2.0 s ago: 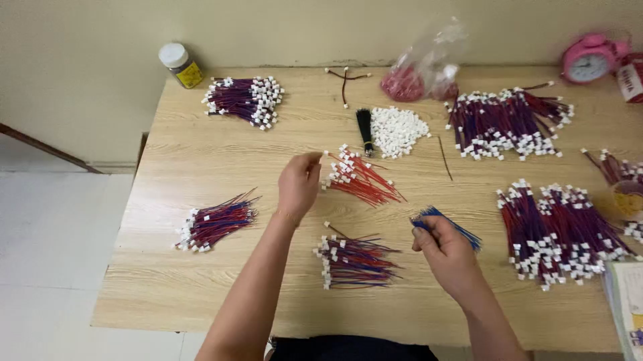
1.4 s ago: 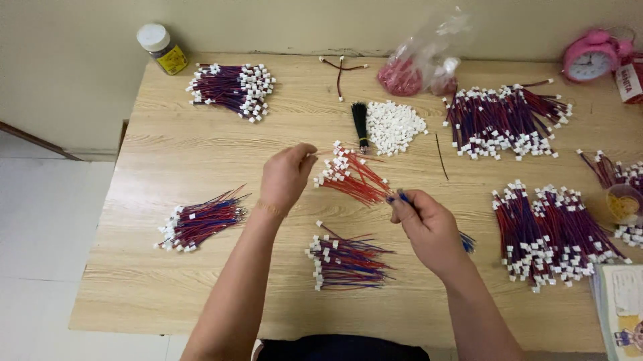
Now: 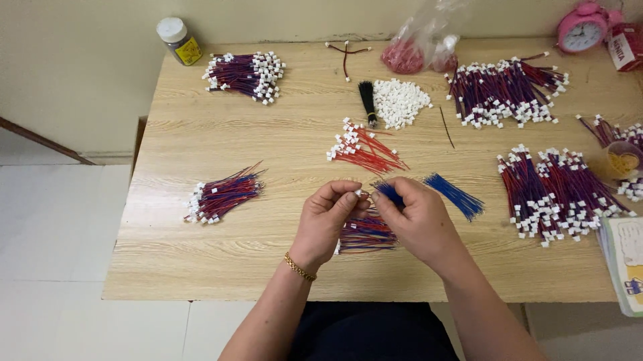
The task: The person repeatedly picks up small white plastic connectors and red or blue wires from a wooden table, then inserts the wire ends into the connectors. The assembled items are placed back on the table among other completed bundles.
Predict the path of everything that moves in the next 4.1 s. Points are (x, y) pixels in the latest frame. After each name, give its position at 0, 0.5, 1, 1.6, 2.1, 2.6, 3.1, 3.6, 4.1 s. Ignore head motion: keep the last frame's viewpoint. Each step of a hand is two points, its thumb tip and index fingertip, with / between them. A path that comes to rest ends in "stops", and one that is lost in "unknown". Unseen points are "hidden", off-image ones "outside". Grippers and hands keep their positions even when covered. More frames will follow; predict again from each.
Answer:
bunch of blue wires: (390, 193) (377, 196) (374, 194) (407, 165) (389, 172) (383, 185) (386, 184) (383, 184) (376, 188)
red wire with white connector: hidden hidden hidden (349, 161) (346, 168) (362, 183) stops
left hand: (353, 195)/(358, 187) (348, 198)/(352, 190) (352, 197)/(356, 191) (333, 170)/(328, 160) (325, 162)/(325, 156) (359, 185)/(357, 177) (354, 183)/(356, 180) (350, 182)/(354, 178) (353, 188)/(354, 183)
right hand: (376, 195)/(378, 195) (363, 197)/(371, 197) (362, 196)/(366, 193) (403, 168)/(398, 175) (378, 174)/(379, 176) (369, 186)/(369, 190) stops

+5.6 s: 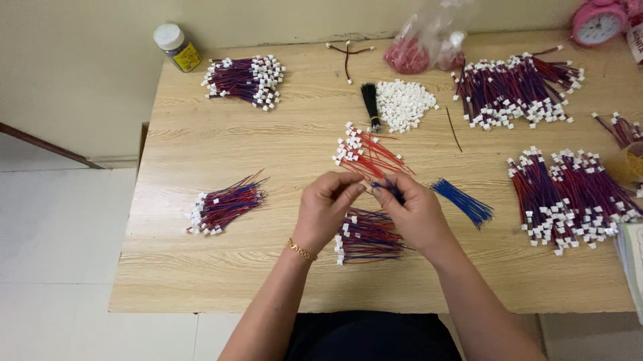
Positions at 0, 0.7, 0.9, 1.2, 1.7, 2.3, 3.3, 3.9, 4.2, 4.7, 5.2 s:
bunch of blue wires: (392, 190) (395, 198) (394, 198) (391, 198) (384, 199) (408, 173) (402, 182) (391, 199) (390, 198) (391, 199) (386, 198)
red wire with white connector: (368, 183) (367, 195) (367, 197) (368, 200) (369, 198) (363, 203) hidden hidden hidden hidden hidden
red wire with white connector: hidden hidden hidden hidden hidden hidden (363, 165) (369, 199) stops
left hand: (365, 184)/(363, 177) (353, 190)/(362, 185) (356, 192)/(364, 187) (356, 193)/(365, 188) (361, 198)/(368, 192) (337, 185)/(339, 179) (347, 158)/(346, 151) (366, 199)/(365, 195) (357, 197)/(361, 191) (352, 197)/(359, 188) (359, 197)/(364, 189)
right hand: (375, 192)/(376, 187) (372, 200)/(376, 197) (378, 201)/(381, 199) (377, 201)/(382, 199) (373, 203)/(380, 201) (399, 175)/(393, 183) (387, 182)/(386, 178) (376, 201)/(373, 197) (372, 201)/(372, 200) (372, 200)/(375, 200) (371, 199)/(378, 201)

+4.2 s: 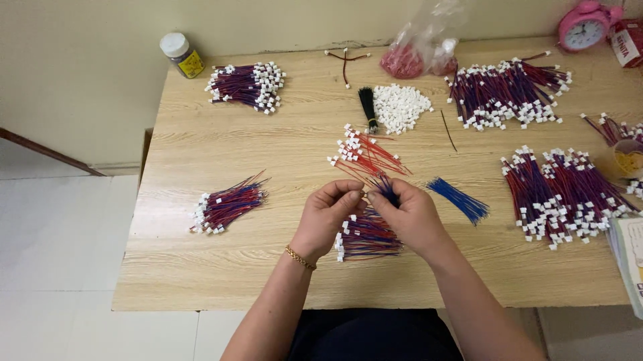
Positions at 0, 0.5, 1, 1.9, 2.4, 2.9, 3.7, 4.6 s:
bunch of blue wires: (388, 192) (389, 193) (384, 192) (396, 171) (384, 181) (382, 196) (386, 191) (380, 194)
red wire with white connector: hidden hidden hidden (356, 175) (355, 171) (366, 192) stops
left hand: (357, 193)/(360, 187) (352, 193)/(358, 184) (358, 194)/(362, 186) (335, 167)/(337, 163) (341, 178)/(344, 173) (363, 194)/(364, 191) (358, 196)/(361, 183) (358, 195)/(361, 185)
right hand: (370, 195)/(370, 194) (370, 194)/(374, 195) (370, 193)/(376, 195) (392, 172)/(391, 185) (380, 182)/(378, 191) (372, 195)/(369, 197) (372, 191)/(377, 190) (368, 193)/(374, 192)

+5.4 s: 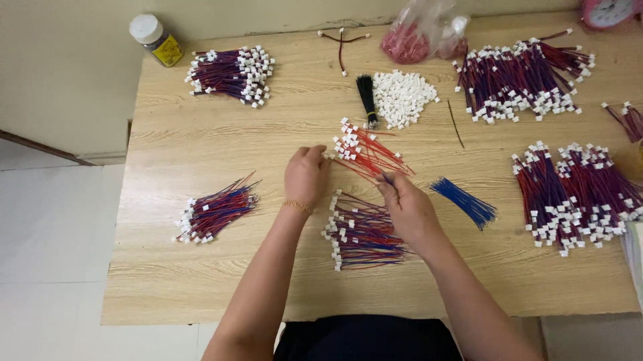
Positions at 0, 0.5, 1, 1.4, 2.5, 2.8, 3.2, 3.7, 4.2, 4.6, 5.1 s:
bunch of blue wires: (388, 180) (389, 192) (390, 210) (394, 210) (388, 210) (384, 211) (376, 200) (393, 178) (394, 195) (388, 206) (383, 207)
red wire with white connector: (350, 167) (354, 173) (368, 201) (368, 203) (363, 207) (364, 204) (361, 198) (361, 201) (361, 201) hidden hidden
red wire with white connector: hidden hidden hidden hidden hidden hidden hidden (356, 166) (351, 175) (361, 203) (358, 207)
left hand: (326, 162)/(324, 149) (337, 173)/(333, 165) (359, 199)/(361, 193) (361, 205)/(362, 203) (352, 200)/(360, 196) (356, 201)/(361, 197) (358, 203)/(361, 198) (335, 156)/(333, 148) (332, 175)/(327, 168) (349, 202)/(349, 195) (348, 203)/(349, 196)
right hand: (381, 184)/(379, 184) (377, 190)/(376, 194) (373, 211)/(372, 208) (375, 208)/(372, 204) (372, 209)/(375, 208) (371, 210)/(375, 210) (369, 202)/(370, 204) (392, 181)/(389, 185) (377, 195)/(377, 194) (370, 209)/(375, 209) (367, 212)/(370, 210)

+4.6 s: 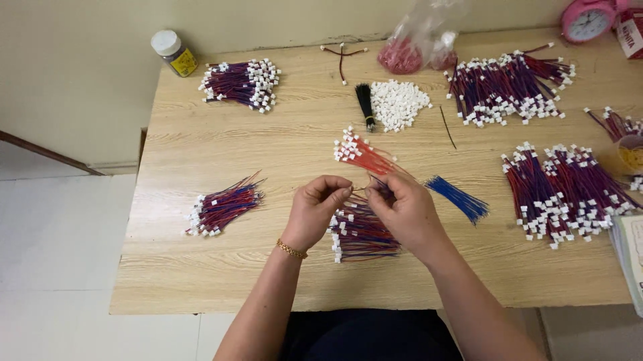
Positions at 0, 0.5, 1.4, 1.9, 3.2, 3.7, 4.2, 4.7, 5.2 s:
bunch of blue wires: (383, 188) (379, 189) (372, 189) (377, 189) (367, 198) (392, 171) (381, 183) (380, 194) (383, 192)
red wire with white connector: hidden hidden hidden hidden hidden (362, 166) (361, 167) (366, 191) (363, 191)
left hand: (348, 190)/(348, 184) (347, 192)/(348, 186) (348, 191)/(349, 185) (351, 193)/(352, 188) (353, 194)/(354, 190) (347, 163)/(345, 159) (350, 172)/(349, 167) (362, 191)/(362, 189) (354, 191)/(356, 184)
right hand: (367, 191)/(371, 190) (364, 194)/(367, 192) (363, 193)/(370, 189) (364, 191)/(369, 191) (363, 204)/(365, 201) (389, 178)/(389, 175) (376, 185)/(378, 180) (367, 196)/(369, 192) (372, 195)/(371, 192)

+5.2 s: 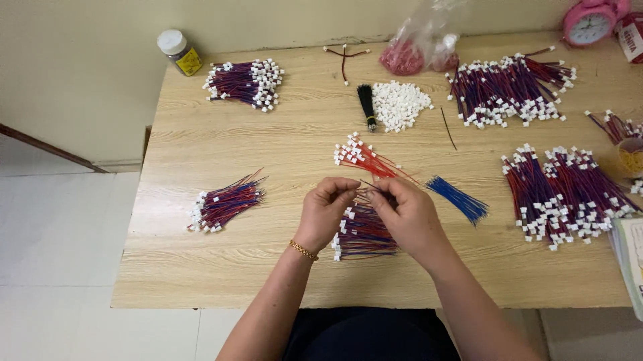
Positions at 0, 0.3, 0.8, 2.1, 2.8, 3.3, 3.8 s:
red wire with white connector: hidden hidden hidden (355, 166) (354, 177) (354, 191) (356, 190)
left hand: (354, 191)/(356, 184) (358, 197)/(359, 187) (357, 198)/(357, 187) (340, 169)/(335, 161) (337, 177)/(339, 171) (345, 190)/(348, 182) (346, 188)/(348, 182)
right hand: (371, 195)/(369, 192) (373, 190)/(370, 186) (368, 198)/(370, 200) (374, 196)/(375, 199) (375, 183)/(373, 176) (359, 190)/(362, 188) (363, 190)/(364, 191)

